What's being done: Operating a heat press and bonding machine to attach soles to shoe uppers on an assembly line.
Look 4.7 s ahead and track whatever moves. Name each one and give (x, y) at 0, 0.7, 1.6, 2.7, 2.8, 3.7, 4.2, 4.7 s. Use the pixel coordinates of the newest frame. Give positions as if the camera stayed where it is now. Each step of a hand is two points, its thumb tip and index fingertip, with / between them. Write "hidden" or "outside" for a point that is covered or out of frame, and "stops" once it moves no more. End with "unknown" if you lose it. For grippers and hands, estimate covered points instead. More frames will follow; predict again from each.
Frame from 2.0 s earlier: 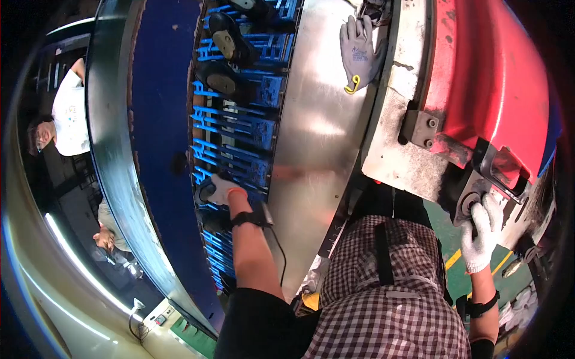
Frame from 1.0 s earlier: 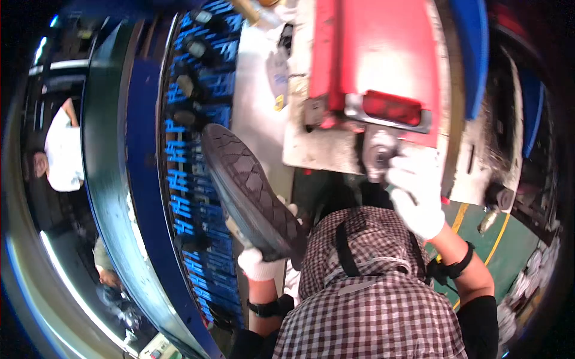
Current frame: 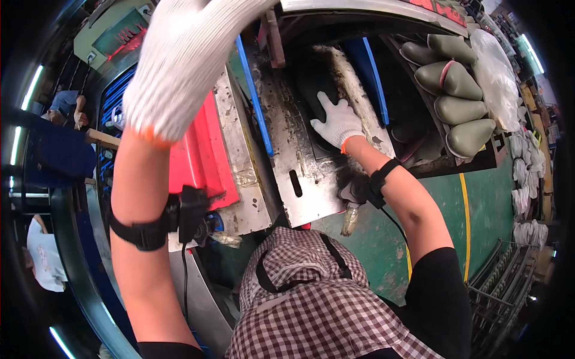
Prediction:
red press lid: (377, 9) (380, 15) (322, 93) (308, 95) stops
press latch with brass-colored lever: (352, 203) (352, 203) (358, 202) (361, 190) stops
left hand: outside outside (330, 178)/(344, 169) (206, 213)/(196, 203) (205, 214)/(195, 203) (221, 202)/(213, 203) (219, 203)/(214, 203) (216, 203)/(215, 201)
right hand: (315, 124)/(322, 94) (323, 115)/(341, 92) (366, 212)/(351, 219) (384, 169)/(386, 160) (384, 169)/(388, 161) unknown

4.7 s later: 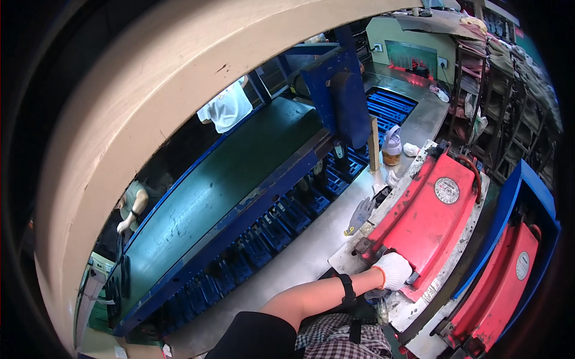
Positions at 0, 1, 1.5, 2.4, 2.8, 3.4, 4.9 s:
black shoe on a last: hidden hidden hidden hidden (427, 226) (324, 235) (298, 200)
red press lid: (429, 220) (429, 220) (429, 220) (452, 226) (453, 185) stops
press latch with brass-colored lever: (384, 301) (384, 301) (376, 303) (366, 292) stops
left hand: (397, 280)/(394, 277) (400, 282)/(396, 276) (405, 283)/(398, 276) (443, 229)/(461, 209) (378, 224)/(387, 206) (315, 240)/(324, 237) (232, 244)/(237, 247)
right hand: outside/(467, 353) (422, 347)/(432, 339) (379, 305)/(373, 314) (402, 261)/(416, 254) (415, 237)/(437, 223) (363, 278)/(376, 262) (379, 286)/(381, 276)

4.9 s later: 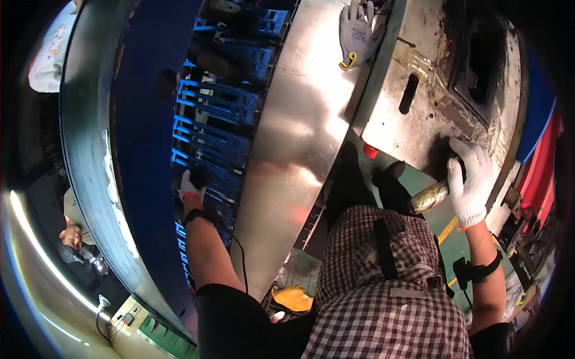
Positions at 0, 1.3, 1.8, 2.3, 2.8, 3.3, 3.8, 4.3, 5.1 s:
black shoe on a last: (193, 177) (489, 51) (479, 58) hidden hidden hidden hidden hidden hidden
red press lid: hidden hidden hidden (510, 63) (487, 49) (492, 79) stops
red press lid: (547, 166) (547, 166) (547, 166) (547, 166) (547, 166) (547, 166) (547, 166) (545, 155) hidden
press latch with brass-colored lever: (436, 191) (436, 191) (436, 191) (436, 191) (455, 185) (476, 182) stops
press latch with brass-colored lever: (520, 245) (520, 245) (520, 245) (520, 245) (520, 245) (519, 245) (504, 231) (512, 242) (512, 244)
right hand: (454, 162)/(454, 144) (470, 52)/(489, 38) (476, 64)/(487, 53) (442, 204)/(425, 192) (431, 185)/(418, 189) (513, 230)/(515, 226) (503, 238)/(495, 236) (503, 245)/(498, 243) (546, 200)/(537, 183)

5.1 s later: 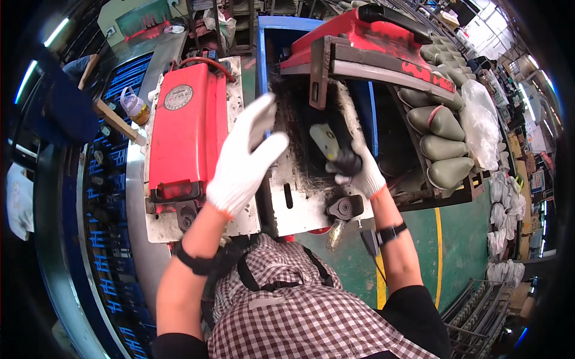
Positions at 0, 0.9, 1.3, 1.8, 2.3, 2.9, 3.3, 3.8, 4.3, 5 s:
black shoe on a last: (331, 145) (121, 255) (105, 238) (105, 230) stops
black shoe on a last: hidden hidden hidden hidden hidden (133, 314) (128, 317) (134, 301) (160, 222) (329, 123)
left hand: (284, 139)/(269, 102) (126, 259)/(127, 255) (104, 240)/(108, 241) (123, 249)/(115, 251) (141, 284)/(132, 282) (126, 309)/(134, 319) (129, 311)/(134, 309) (139, 312)/(141, 303) (173, 286)/(172, 251) (268, 103)/(240, 50)
right hand: (351, 143)/(335, 145) (214, 241)/(200, 228) (228, 241)/(213, 231) (139, 266)/(142, 261) (135, 272)/(126, 262) (249, 227)/(231, 217) (255, 225)/(240, 212) (237, 231)/(227, 218) (191, 283)/(181, 226) (319, 137)/(330, 116)

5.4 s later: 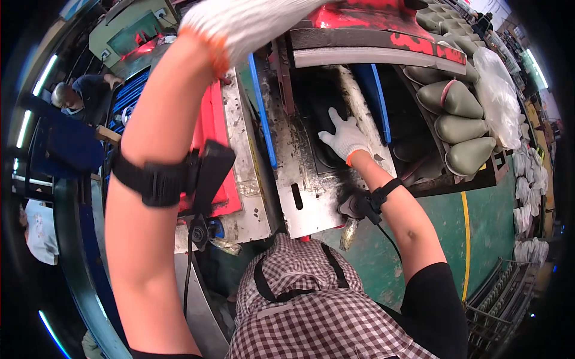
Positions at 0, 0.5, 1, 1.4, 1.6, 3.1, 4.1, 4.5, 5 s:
black shoe on a last: (328, 112) (324, 144) hidden hidden hidden hidden hidden hidden hidden
red press lid: (377, 31) (397, 72) (331, 110) (326, 116) (326, 115) (317, 134) stops
press latch with brass-colored lever: (353, 214) (353, 214) (356, 214) (364, 209) stops
left hand: (356, 4)/outside (356, 57)/(383, 7) (338, 182)/(355, 170) (328, 186)/(347, 186) (325, 200)/(341, 185) (210, 291)/(210, 294) (213, 326)/(228, 323) (219, 320)/(220, 320) (227, 286)/(235, 278)
right hand: (322, 136)/(334, 108) (383, 187)/(383, 182) (346, 230)/(343, 229) (388, 216)/(382, 217) (383, 224)/(373, 229) (337, 277)/(344, 279) (322, 327)/(300, 321) (324, 313)/(323, 314) (335, 295)/(335, 312)

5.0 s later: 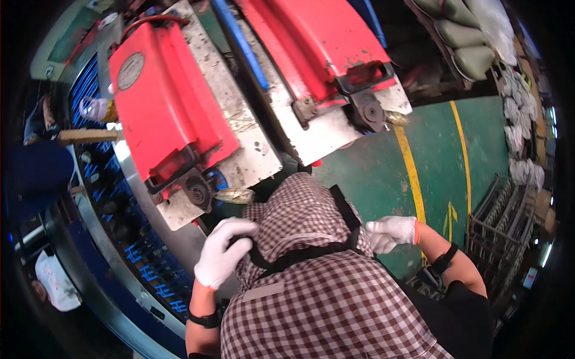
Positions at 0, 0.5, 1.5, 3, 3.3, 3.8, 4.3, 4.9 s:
left hand: (251, 245)/(256, 232) (324, 232)/(320, 229) (243, 260)/(243, 262) (271, 229)/(264, 217) (275, 253)/(277, 237) (256, 259)/(249, 253) (242, 268)/(241, 270) (249, 254)/(249, 258)
right hand: (364, 220)/(366, 238) (373, 214)/(370, 219) (276, 228)/(279, 213) (295, 253)/(277, 258) (294, 253)/(281, 254) (333, 214)/(336, 199) (354, 191)/(363, 188) (347, 191)/(350, 189)

